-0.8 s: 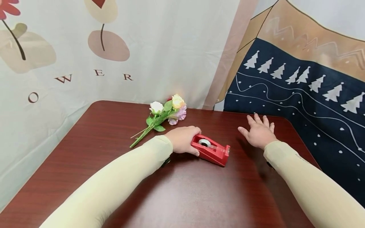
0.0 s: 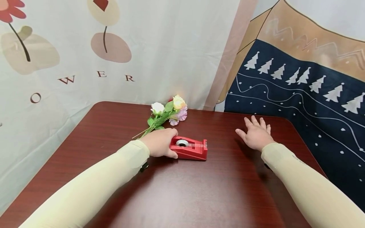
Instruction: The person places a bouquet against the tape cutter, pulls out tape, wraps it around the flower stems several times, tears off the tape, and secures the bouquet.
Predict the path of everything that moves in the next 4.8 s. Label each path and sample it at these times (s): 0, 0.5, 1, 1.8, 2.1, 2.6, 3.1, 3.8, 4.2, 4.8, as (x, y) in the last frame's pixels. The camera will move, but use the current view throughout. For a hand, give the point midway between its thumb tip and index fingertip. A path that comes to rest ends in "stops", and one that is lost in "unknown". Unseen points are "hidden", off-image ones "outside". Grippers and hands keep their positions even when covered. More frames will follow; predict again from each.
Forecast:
bouquet of artificial flowers: (164, 117) (164, 117) (164, 117) (164, 116) (165, 115) (171, 97) (214, 113) (234, 132) (233, 133) (239, 127)
left hand: (171, 149) (151, 132) (137, 137) (136, 138) (138, 135) (152, 125) (191, 144) (212, 162) stops

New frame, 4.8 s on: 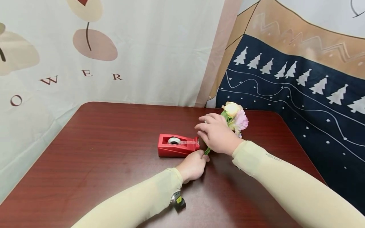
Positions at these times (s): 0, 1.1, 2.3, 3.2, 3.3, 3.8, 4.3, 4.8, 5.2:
bouquet of artificial flowers: (230, 123) (227, 125) (227, 124) (227, 123) (227, 123) (227, 122) (221, 121) (216, 121) (216, 120)
right hand: (193, 132) (188, 143) (189, 142) (194, 143) (195, 143) (198, 140) (200, 141) (202, 146) (202, 149)

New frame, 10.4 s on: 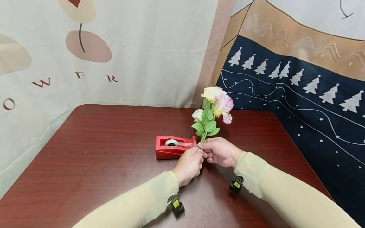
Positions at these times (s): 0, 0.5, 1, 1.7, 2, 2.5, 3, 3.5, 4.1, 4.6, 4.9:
bouquet of artificial flowers: (209, 117) (210, 116) (211, 117) (214, 117) (213, 116) (213, 117) (211, 118) (211, 119) (213, 119) (203, 117) (202, 118)
left hand: (200, 155) (200, 155) (196, 159) (196, 159) (195, 156) (192, 156) (193, 155) (194, 155) (195, 154) (200, 164) (191, 175)
right hand: (195, 148) (194, 149) (194, 148) (193, 150) (192, 149) (193, 149) (201, 153) (196, 155) (192, 153) stops

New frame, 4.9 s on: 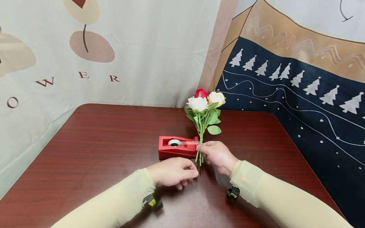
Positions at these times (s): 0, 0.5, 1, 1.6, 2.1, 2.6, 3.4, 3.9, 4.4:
bouquet of artificial flowers: (203, 118) (200, 118) (196, 116) (192, 114) (195, 114) (195, 114) (194, 114) stops
left hand: (192, 175) (168, 144) (168, 147) stops

